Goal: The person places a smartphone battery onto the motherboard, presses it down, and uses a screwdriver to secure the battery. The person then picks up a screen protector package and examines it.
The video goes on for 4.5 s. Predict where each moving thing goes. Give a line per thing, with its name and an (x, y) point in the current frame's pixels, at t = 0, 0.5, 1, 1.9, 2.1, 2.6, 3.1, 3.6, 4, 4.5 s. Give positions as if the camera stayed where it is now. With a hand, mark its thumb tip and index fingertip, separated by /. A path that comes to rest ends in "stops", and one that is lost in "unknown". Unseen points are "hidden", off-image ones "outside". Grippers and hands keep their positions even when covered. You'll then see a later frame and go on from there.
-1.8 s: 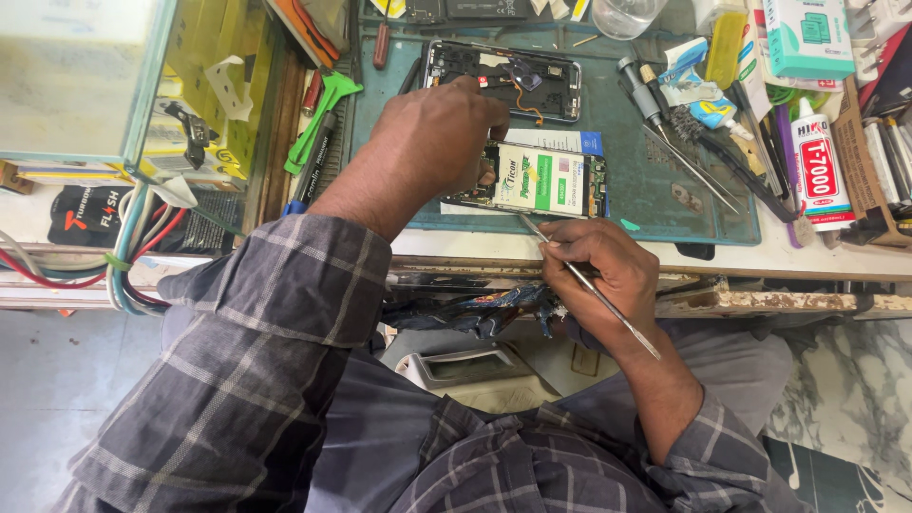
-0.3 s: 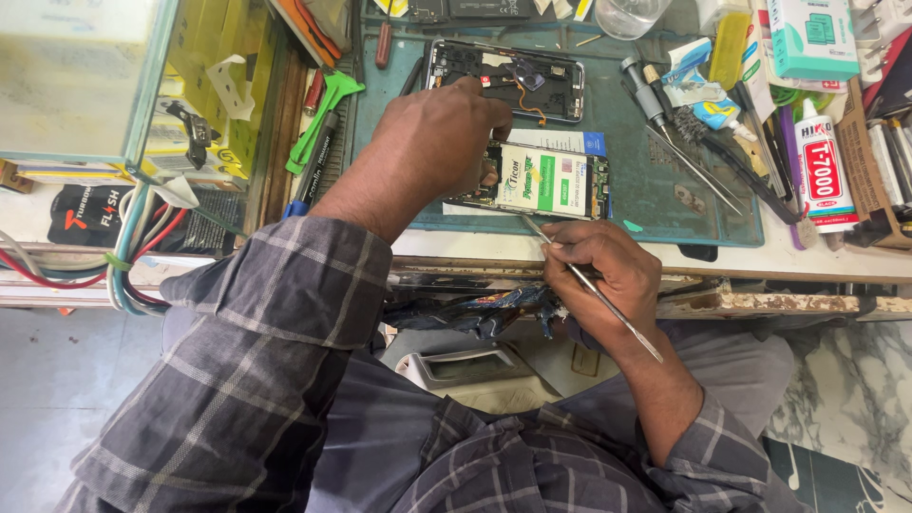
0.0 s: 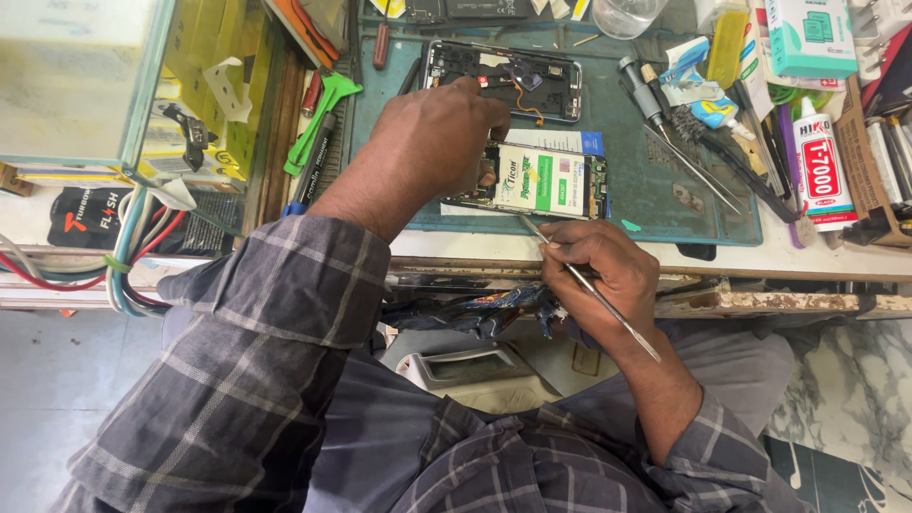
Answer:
thin metal pry tool: (590, 288) (589, 289) (591, 290) (706, 175) (698, 172) (715, 186) stops
left hand: (481, 178)/(494, 135) (482, 182)/(492, 138) (482, 182)/(495, 137) (460, 212)/(447, 171) (453, 229)/(434, 180) (466, 234)/(432, 169) (473, 233)/(432, 154) (468, 223)/(420, 144) (466, 235)/(429, 150) (466, 230)/(439, 159)
right hand: (543, 249)/(562, 254) (542, 251)/(560, 254) (543, 250)/(561, 255) (720, 174)/(748, 184) (718, 177)/(753, 178) (563, 225)/(572, 159) (546, 215)/(553, 161) (574, 186)/(587, 146) (565, 204)/(565, 184) (555, 229)/(561, 201)

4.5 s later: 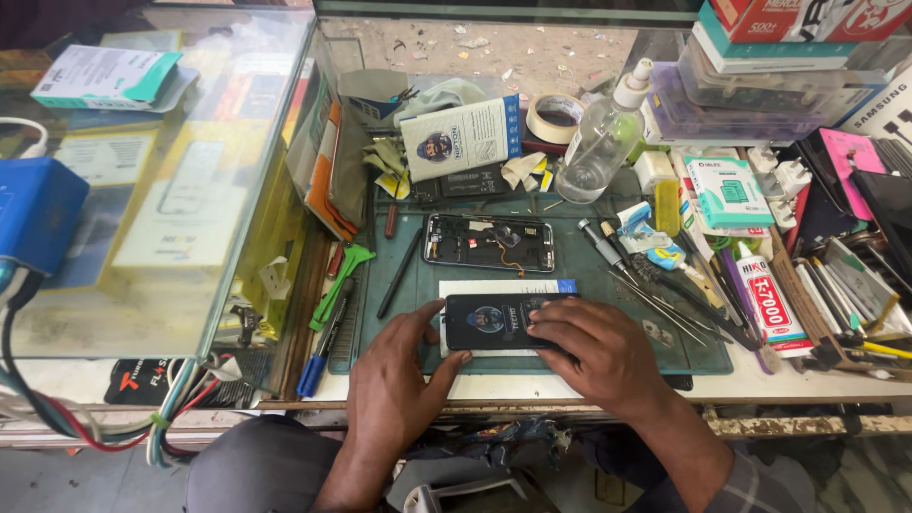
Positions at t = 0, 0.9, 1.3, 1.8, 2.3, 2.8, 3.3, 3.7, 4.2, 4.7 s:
white and blue screen protector package: (510, 289) (510, 289) (510, 289) (510, 289) (511, 354) (514, 356) (506, 365) stops
left hand: (462, 358)/(438, 302) (467, 357)/(433, 296) (463, 354)/(434, 299) (461, 352)/(436, 302) (459, 352)/(440, 303) (454, 349)/(439, 308) (453, 346)/(442, 305) (461, 345)/(449, 298) (459, 343)/(446, 294) (381, 330)/(369, 290)
right hand: (537, 353)/(539, 330) (567, 365)/(563, 283) (572, 364)/(550, 275) (573, 369)/(545, 283) (560, 332)/(547, 281) (569, 318)/(556, 297) (565, 345)/(562, 316) (575, 332)/(572, 309) (600, 313)/(592, 304) (595, 321)/(589, 308)

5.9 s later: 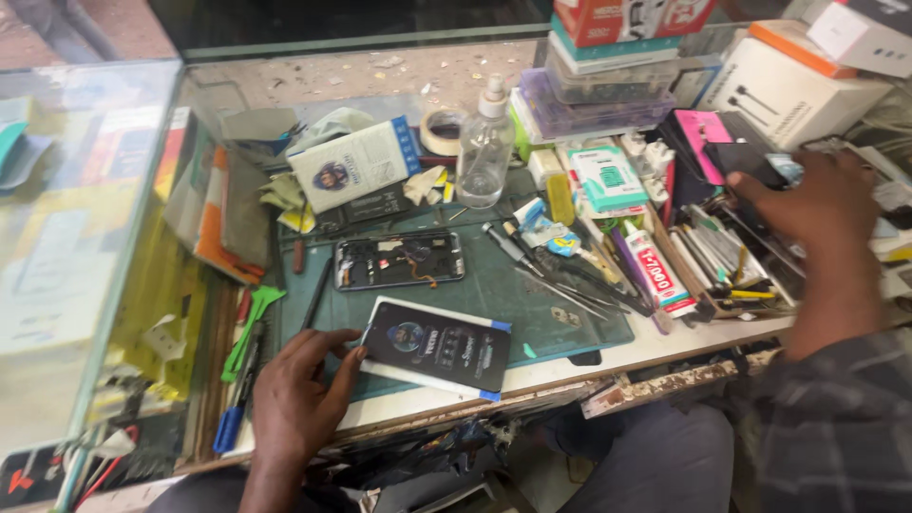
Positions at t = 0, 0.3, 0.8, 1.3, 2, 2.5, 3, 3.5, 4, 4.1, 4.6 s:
black smartphone with blue lock screen: (747, 171) (751, 172) (750, 175) (785, 125) (744, 164) (754, 173) stops
left hand: (360, 354)/(356, 334) (362, 354)/(357, 336) (364, 357)/(356, 336) (364, 353)/(358, 333) (364, 357)/(358, 335) (363, 362)/(359, 341) (363, 361)/(357, 350) (369, 355)/(351, 363) (359, 334)/(346, 340) (358, 325)/(341, 328) (364, 342)/(352, 345)
right hand: (732, 183)/(800, 151) (733, 199)/(771, 204) (728, 204)/(777, 197) (750, 170)/(831, 138) (731, 193)/(769, 190) (676, 195)/(709, 163) (503, 321)/(504, 298) (518, 316)/(518, 303) (535, 302)/(530, 293) (548, 293)/(536, 288) (565, 275)/(546, 270)

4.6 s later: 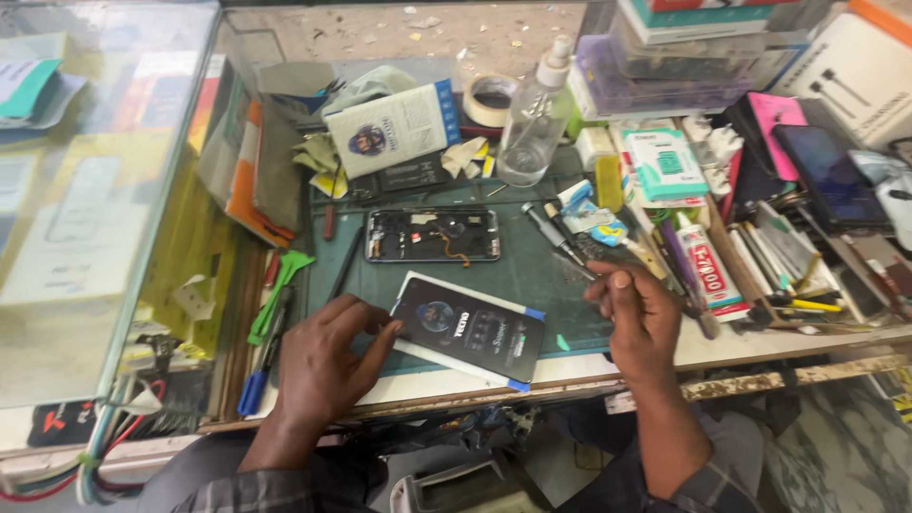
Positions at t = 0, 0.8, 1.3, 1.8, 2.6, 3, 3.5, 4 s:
small teal and white sticker scrap: (563, 343) (562, 309) (561, 288) (563, 279) hidden hidden hidden hidden
left hand: (396, 325)/(384, 327) (388, 335)/(374, 338) (393, 338)/(382, 335) stops
right hand: (608, 272)/(586, 265) (568, 330)/(571, 318) (565, 290)/(567, 276) (570, 286)/(568, 269) (569, 290)/(569, 278) stops

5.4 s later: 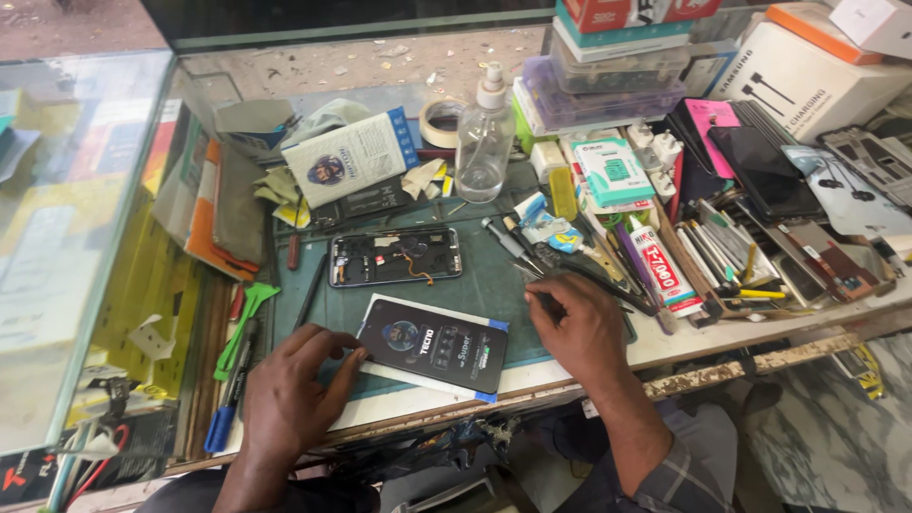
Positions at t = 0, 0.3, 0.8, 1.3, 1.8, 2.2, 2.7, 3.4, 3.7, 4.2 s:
black smartphone with blue lock screen: (764, 172) (764, 172) (764, 172) (764, 172) (757, 158) (753, 159) (803, 107) (757, 154) (755, 163) (755, 163)
right hand: (530, 296)/(534, 285) (589, 265)/(596, 250) (749, 174)/(790, 157) (569, 248)/(586, 214) (746, 180)/(783, 174) (735, 195)/(793, 159) (776, 160)/(859, 103) (739, 182)/(808, 144) (728, 186)/(774, 151) (521, 302)/(522, 291)

